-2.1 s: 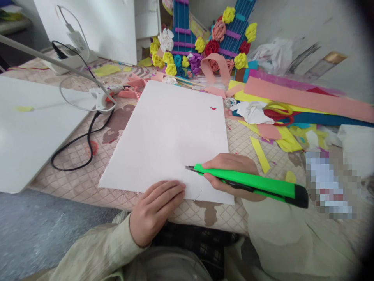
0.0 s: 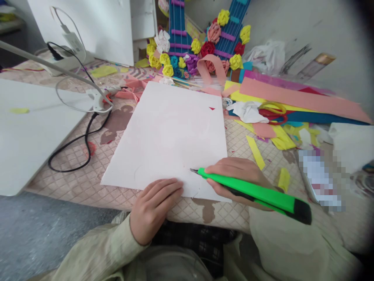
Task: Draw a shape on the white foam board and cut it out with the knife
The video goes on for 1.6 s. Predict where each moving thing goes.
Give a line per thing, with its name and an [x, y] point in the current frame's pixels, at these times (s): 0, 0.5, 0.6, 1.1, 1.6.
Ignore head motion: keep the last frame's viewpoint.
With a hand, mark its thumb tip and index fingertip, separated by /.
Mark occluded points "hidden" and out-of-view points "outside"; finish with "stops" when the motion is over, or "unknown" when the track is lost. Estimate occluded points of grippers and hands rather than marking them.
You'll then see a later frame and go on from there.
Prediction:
green utility knife: [254, 193] [255, 203] [256, 204] [258, 212] [265, 221]
right hand: [211, 180]/[208, 177] [216, 184]/[210, 181] [217, 186]/[210, 182] [221, 192]/[215, 186] [221, 193]/[219, 187]

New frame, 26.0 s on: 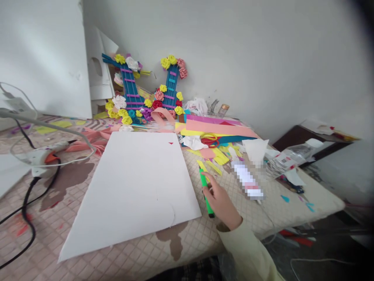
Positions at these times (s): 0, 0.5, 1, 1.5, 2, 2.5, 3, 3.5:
green utility knife: [207, 193] [222, 185] [211, 195] [224, 191] [204, 191] [196, 199] [193, 199] [187, 198]
white foam board: [140, 181] [140, 181] [140, 181] [145, 199] [145, 189] [145, 187] [145, 186] [144, 190]
right hand: [205, 188]/[201, 174] [210, 178]/[215, 173] [203, 185]/[197, 181] [208, 182]/[204, 177] [181, 185]/[182, 178] [178, 190]/[179, 182] [176, 192]/[175, 182] [174, 190]/[173, 180]

